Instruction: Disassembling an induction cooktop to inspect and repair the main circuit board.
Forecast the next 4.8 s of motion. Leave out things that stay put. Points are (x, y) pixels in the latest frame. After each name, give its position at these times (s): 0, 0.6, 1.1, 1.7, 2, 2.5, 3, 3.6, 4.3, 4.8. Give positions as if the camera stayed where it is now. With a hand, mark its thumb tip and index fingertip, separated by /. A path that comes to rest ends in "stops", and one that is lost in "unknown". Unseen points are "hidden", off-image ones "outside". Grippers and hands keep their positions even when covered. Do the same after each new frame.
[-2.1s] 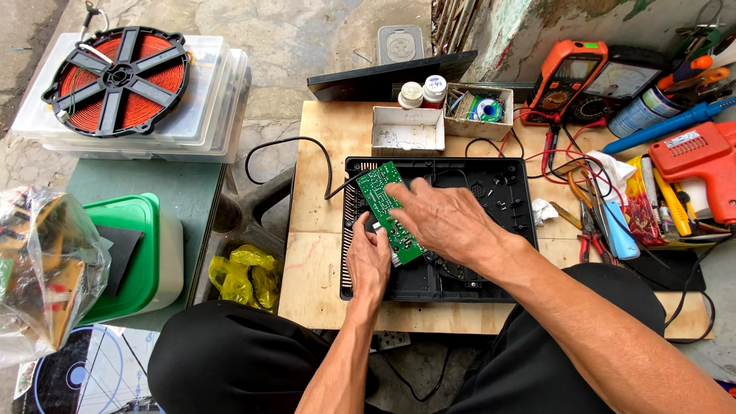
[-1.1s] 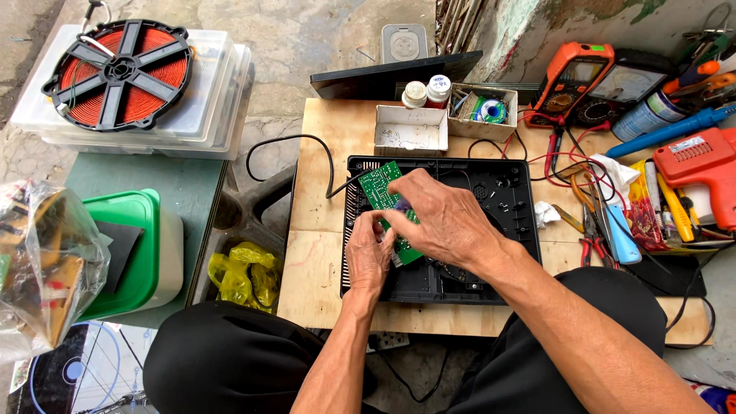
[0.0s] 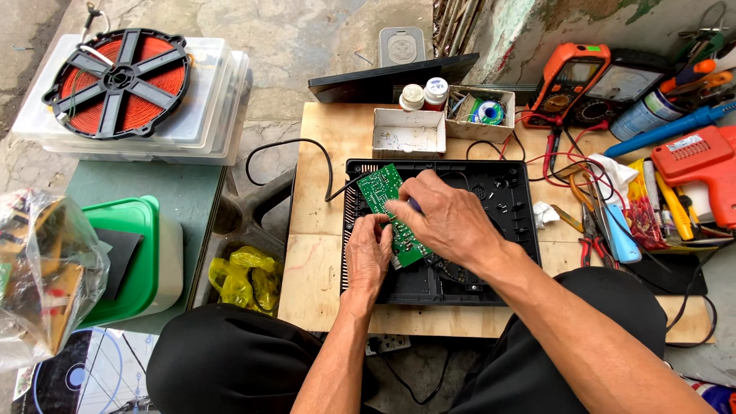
purple-handled screwdriver: (412, 206) (410, 217) (414, 213) (419, 209) (418, 209) (467, 192) (524, 179) (539, 185) (450, 225) (434, 228)
left hand: (389, 226)/(386, 220) (389, 229)/(389, 220) (389, 228)/(387, 221) (390, 231)/(387, 219) (388, 229)/(386, 220) (377, 224)/(376, 225) (376, 221)/(379, 227) (389, 225)/(381, 234) (394, 244)/(389, 235) (395, 242)/(370, 228)
right hand: (397, 199)/(402, 205) (420, 227)/(405, 209) (412, 206)/(410, 205) (410, 203)/(409, 203) (421, 207)/(420, 203) (474, 186)/(475, 182) (537, 173)/(541, 167) (551, 178)/(554, 172) (451, 222)/(451, 217) (438, 222)/(439, 218)

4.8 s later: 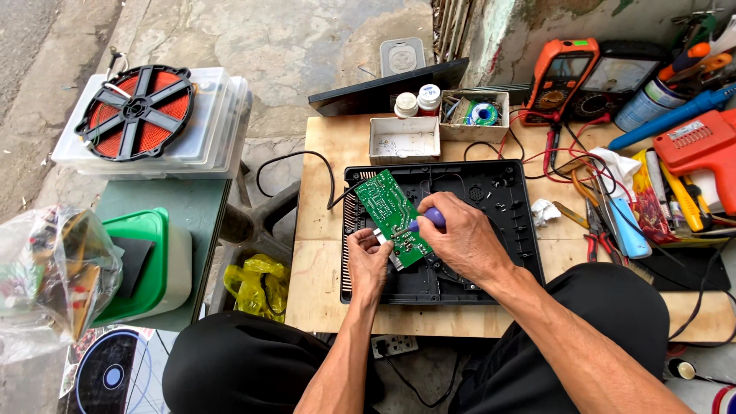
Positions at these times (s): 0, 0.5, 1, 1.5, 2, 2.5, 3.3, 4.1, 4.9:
purple-handled screwdriver: (417, 224) (416, 222) (415, 223) (406, 226) (395, 229) (385, 232) hidden (412, 222) (415, 223)
left hand: (393, 243)/(370, 230) (394, 243)/(371, 230) (395, 244)/(373, 230) (405, 247)/(402, 242) (398, 239)/(390, 249) (393, 240)/(392, 239) (398, 247)/(389, 235) (385, 243)/(371, 236) (386, 245)/(374, 239)
right hand: (421, 219)/(421, 214) (420, 215)/(420, 212) (419, 216)/(419, 213) (382, 233)/(382, 229) (374, 229)/(376, 227) (384, 235)/(378, 227) (395, 221)/(395, 208) (414, 219)/(412, 213) (418, 221)/(418, 215)

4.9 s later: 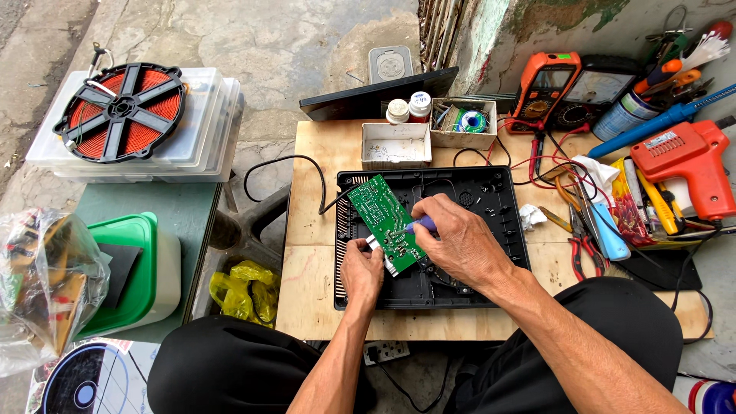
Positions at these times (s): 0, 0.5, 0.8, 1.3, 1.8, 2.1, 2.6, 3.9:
purple-handled screwdriver: (414, 227) (417, 240) (412, 242) (411, 242) (408, 243) hidden hidden (398, 246)
left hand: (379, 250)/(366, 244) (378, 253)/(364, 246) (379, 241)/(371, 246) (389, 234)/(382, 242) (386, 232)/(387, 242) stops
right hand: (417, 224)/(416, 219) (416, 235)/(417, 229) (412, 237)/(412, 234) (411, 237)/(411, 232) (408, 242)/(406, 235) (395, 230)/(410, 225) (395, 237)/(412, 238) (395, 235)/(393, 237)

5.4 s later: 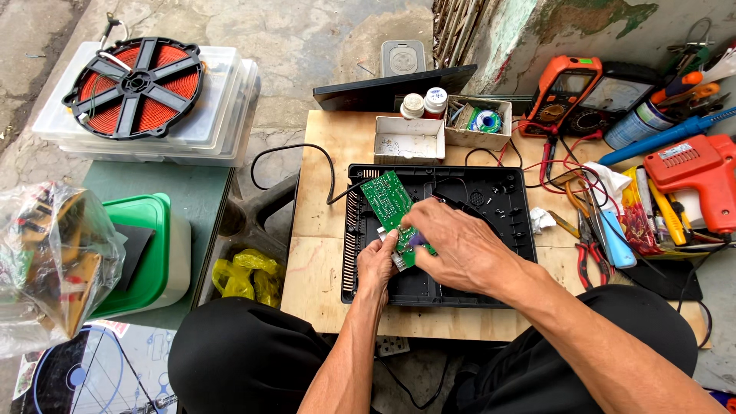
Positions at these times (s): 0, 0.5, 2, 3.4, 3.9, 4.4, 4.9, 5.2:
purple-handled screwdriver: (415, 240) hidden (418, 242) (419, 244) (427, 240) (471, 214) (471, 191) (466, 190)
silver aluminium heat sink: (392, 250) (392, 251) (392, 251) (390, 249) (383, 251) (371, 251) (318, 223) (302, 215)
left hand: (396, 231)/(396, 240) (396, 231)/(396, 242) (390, 227)/(395, 238) (383, 237)/(380, 236) (369, 248)/(363, 241) (356, 253)/(352, 243) (299, 227)/(289, 215) (286, 213)/(284, 206)
right hand: (418, 242)/(409, 234) (411, 233)/(411, 233) (421, 239)/(411, 232) (434, 246)/(419, 242) (444, 244)/(430, 232) (495, 212)/(502, 198) (510, 193)/(515, 188) (505, 190)/(509, 186)

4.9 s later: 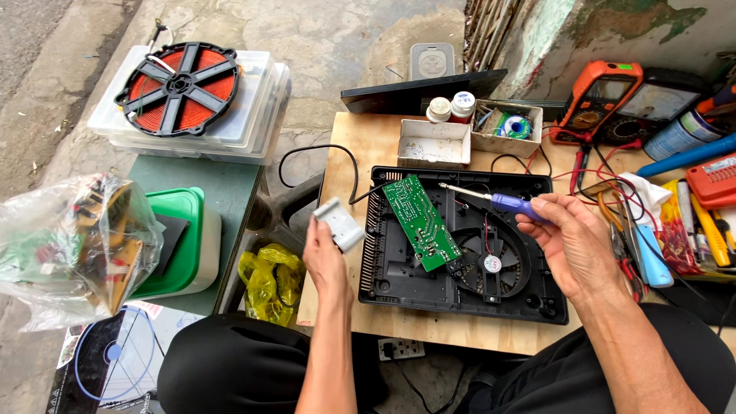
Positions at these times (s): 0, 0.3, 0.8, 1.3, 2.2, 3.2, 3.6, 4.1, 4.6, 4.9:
green circuit board: (421, 223) (421, 223) (421, 223) (421, 223) (421, 223) (419, 220) (420, 207) (435, 210) stops
purple-handled screwdriver: (495, 200) (490, 199) (498, 183) (510, 183) (524, 175) (436, 247) (455, 243) (466, 260) stops
silver aluminium heat sink: (339, 224) (325, 215) (361, 130) (376, 137) (370, 140) stops
left hand: (321, 227)/(313, 215) (309, 212)/(308, 206) (347, 121)/(347, 114) (362, 133)/(361, 125) (404, 263)/(402, 250) (415, 269)/(412, 245) (401, 257)/(396, 234) (435, 269)/(429, 249) (442, 270)/(439, 251) (442, 270)/(439, 251)
right hand: (536, 204)/(541, 199) (530, 201)/(535, 197) (535, 190)/(541, 186) (547, 191)/(552, 189) (565, 189)/(572, 192) (423, 271)/(446, 267) (434, 250)/(441, 248) (460, 227)/(445, 242) (466, 228)/(448, 241) (466, 228)/(447, 241)

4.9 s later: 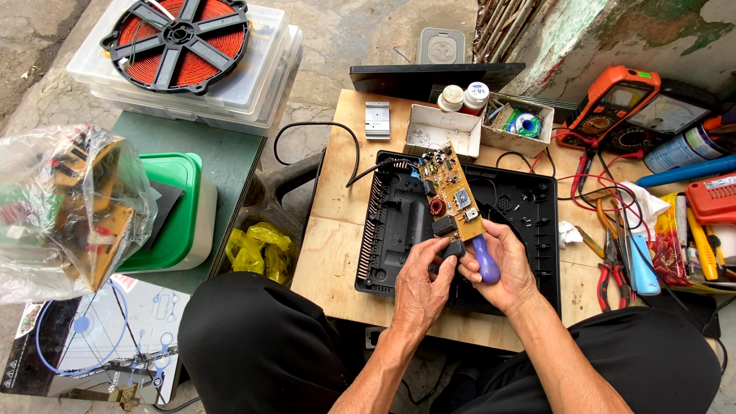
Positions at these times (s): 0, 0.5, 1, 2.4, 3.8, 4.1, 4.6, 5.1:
green circuit board: (449, 194) (449, 195) (447, 195) (423, 207) stops
purple-handled screwdriver: (481, 247) (481, 248) (479, 249) (450, 229) (445, 231) (496, 219) (527, 226) (523, 238)
left hand: (451, 257)/(449, 238) (451, 258)/(449, 238) (450, 260)/(448, 241) (416, 242)/(418, 242) (418, 244)/(419, 244) (418, 244)/(416, 245) (421, 243)/(419, 243) (419, 242)/(412, 239)
right hand: (481, 216)/(459, 228) (482, 218)/(460, 229) (475, 219)/(455, 227) (429, 250)/(446, 240) (428, 249)/(443, 241) (492, 228)/(492, 226) (530, 242)/(537, 230) (632, 258)/(637, 258)

